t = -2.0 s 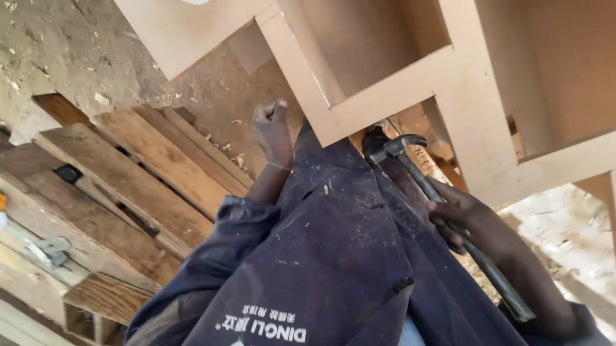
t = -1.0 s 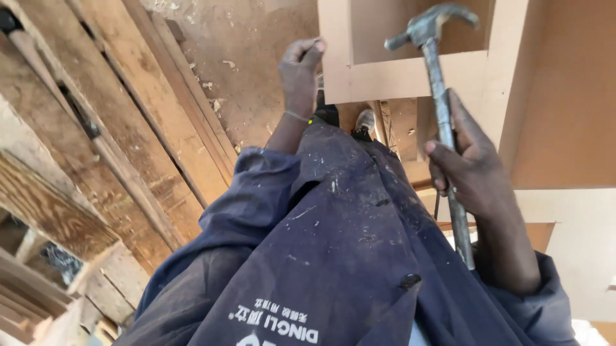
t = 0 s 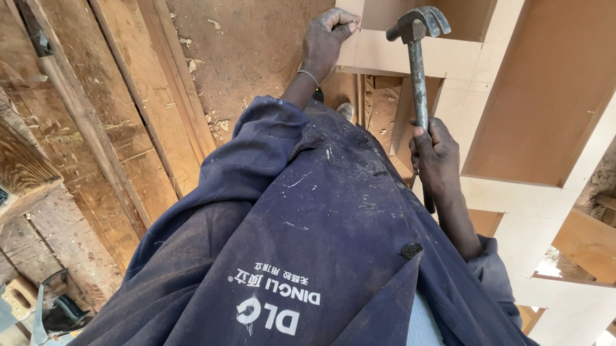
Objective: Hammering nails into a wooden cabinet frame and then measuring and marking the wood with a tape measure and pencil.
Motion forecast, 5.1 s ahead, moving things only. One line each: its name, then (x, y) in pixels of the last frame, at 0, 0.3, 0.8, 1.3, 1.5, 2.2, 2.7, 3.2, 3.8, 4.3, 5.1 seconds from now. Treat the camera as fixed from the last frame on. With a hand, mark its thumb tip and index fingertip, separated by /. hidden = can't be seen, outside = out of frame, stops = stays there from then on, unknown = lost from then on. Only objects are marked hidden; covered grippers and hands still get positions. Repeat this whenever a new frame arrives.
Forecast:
metal claw hammer: (420, 91) (412, 90) (399, 72) (395, 73) (400, 68) (413, 57) (435, 54) (412, 57) (378, 120) (367, 98) (364, 105)
left hand: (355, 24)/(359, 20) (354, 24)/(359, 20) (357, 26)/(359, 24) (356, 29)/(356, 30) (353, 25)/(358, 27) outside/(330, 21) outside/(333, 24) outside/(329, 25) outside/(328, 24) outside/(328, 25) outside/(334, 26)
right hand: (418, 125)/(410, 124) (408, 120)/(405, 120) (399, 106)/(402, 108) (398, 104)/(406, 112) (403, 105)/(408, 115) (411, 107)/(417, 114) (420, 113)/(416, 107) (408, 107)/(409, 119) (380, 140)/(386, 153) (370, 90)/(366, 90) (364, 92)/(357, 87)

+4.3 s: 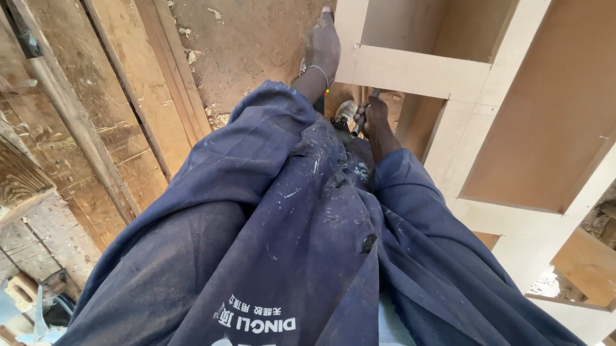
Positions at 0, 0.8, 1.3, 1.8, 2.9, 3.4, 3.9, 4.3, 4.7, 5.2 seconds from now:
metal claw hammer: (368, 108) (363, 115) (362, 113) (364, 113) (412, 85) (386, 85) (386, 89) (417, 61) (419, 20) outside
left hand: (323, 8)/(327, 34) (324, 9)/(334, 36) (327, 9)/(335, 36) (326, 9)/(334, 36) (327, 8)/(339, 36) (328, 12)/(331, 29) (325, 14)/(330, 26) (328, 34)/(338, 33) outside/(426, 44) (392, 10)/(391, 47)
right hand: (371, 99)/(367, 99) (364, 101)/(358, 96) (363, 103)/(356, 99) (363, 100)/(358, 100) (406, 131)/(400, 126) (389, 112)/(399, 122) (388, 114)/(397, 124) (383, 98)/(392, 105) (386, 56)/(394, 63) (403, 22)/(402, 27)

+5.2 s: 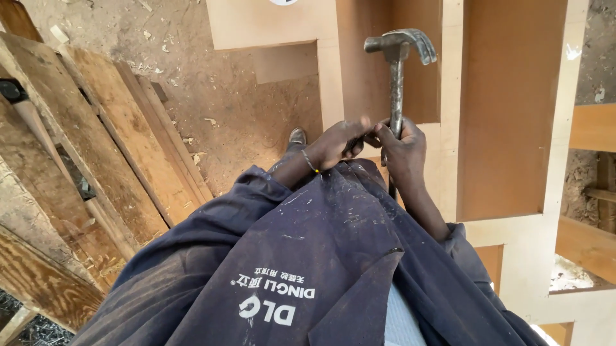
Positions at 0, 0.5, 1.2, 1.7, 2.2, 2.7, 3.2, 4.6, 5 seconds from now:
metal claw hammer: (397, 101) (399, 103) (415, 104) (391, 64) (388, 61) (375, 63) (389, 72) (374, 70) (379, 75)
small steel nail: hidden (375, 112) (333, 30) hidden hidden hidden hidden (337, 37) (337, 37)
left hand: (368, 119)/(373, 138) (371, 104)/(370, 107) (330, 34)/(335, 32) (330, 36)/(324, 37) (331, 34)/(320, 34) (330, 40)/(330, 41) (328, 41)/(330, 44) (342, 61)/(321, 60) (342, 61)/(319, 59)
right hand: (378, 126)/(377, 127) (387, 124)/(390, 132) (407, 116)/(414, 129) (388, 72)/(387, 82) (387, 68)/(386, 79) (381, 77)/(387, 87) (390, 74)/(382, 88) (375, 56)/(366, 71) (380, 65)/(370, 80)

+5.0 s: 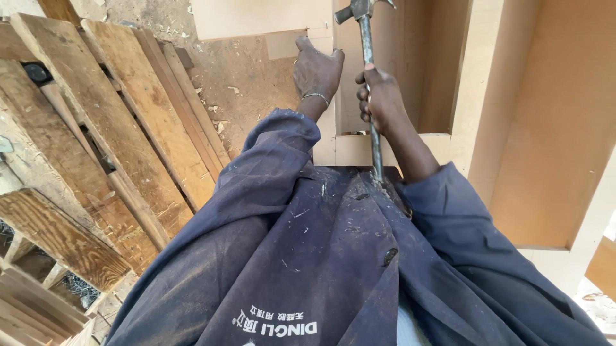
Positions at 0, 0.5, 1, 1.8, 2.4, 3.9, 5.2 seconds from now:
metal claw hammer: (370, 77) (380, 34) (384, 34) (366, 46) (366, 55) (377, 68) outside
left hand: (336, 51)/(310, 48) (334, 51)/(312, 49) (334, 52)/(312, 49) (333, 52)/(311, 45) (334, 50)/(313, 44) (366, 80)/(366, 106) outside
right hand: (372, 64)/(358, 82) (378, 61)/(379, 64) (373, 59)/(376, 61) (366, 74)/(378, 73) (374, 71)/(383, 78) (364, 100)/(372, 97) outside

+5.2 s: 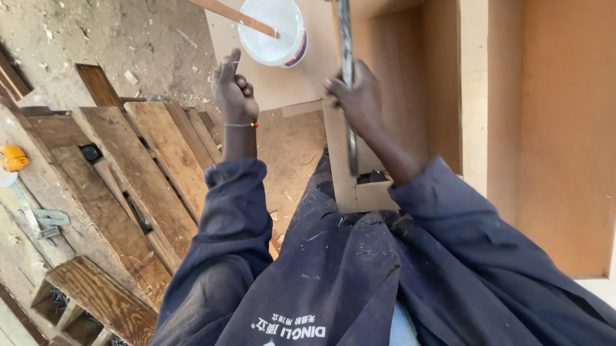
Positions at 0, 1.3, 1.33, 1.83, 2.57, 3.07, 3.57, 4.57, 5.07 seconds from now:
metal claw hammer: (347, 72) (496, 7) (499, 5) (426, 87) (379, 47) (372, 37) (350, 18) (379, 57) (384, 63)
small steel nail: (235, 63) (302, 33) (302, 32) hidden hidden hidden hidden hidden hidden
left hand: (230, 61)/(231, 62) (298, 23)/(297, 23) (297, 21)/(297, 21) outside/(300, 5) outside/(316, 9) unknown

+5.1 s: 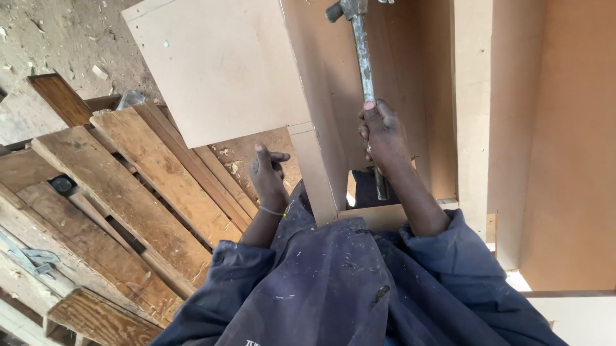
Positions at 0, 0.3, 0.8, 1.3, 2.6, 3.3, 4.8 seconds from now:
metal claw hammer: (368, 88) (369, 100) (355, 121) (313, 208) hidden hidden (371, 190)
left hand: (258, 145)/(284, 156) (271, 119)/(279, 120) (290, 103)/(305, 104) (249, 175)/(257, 177) (292, 27)/outside (290, 31)/outside (295, 23)/outside
right hand: (370, 102)/(360, 117) (380, 124)/(366, 131) (368, 162)/(363, 149) (335, 231)/(330, 230) (259, 161)/(257, 147) (264, 170)/(259, 159) (380, 264)/(383, 219)

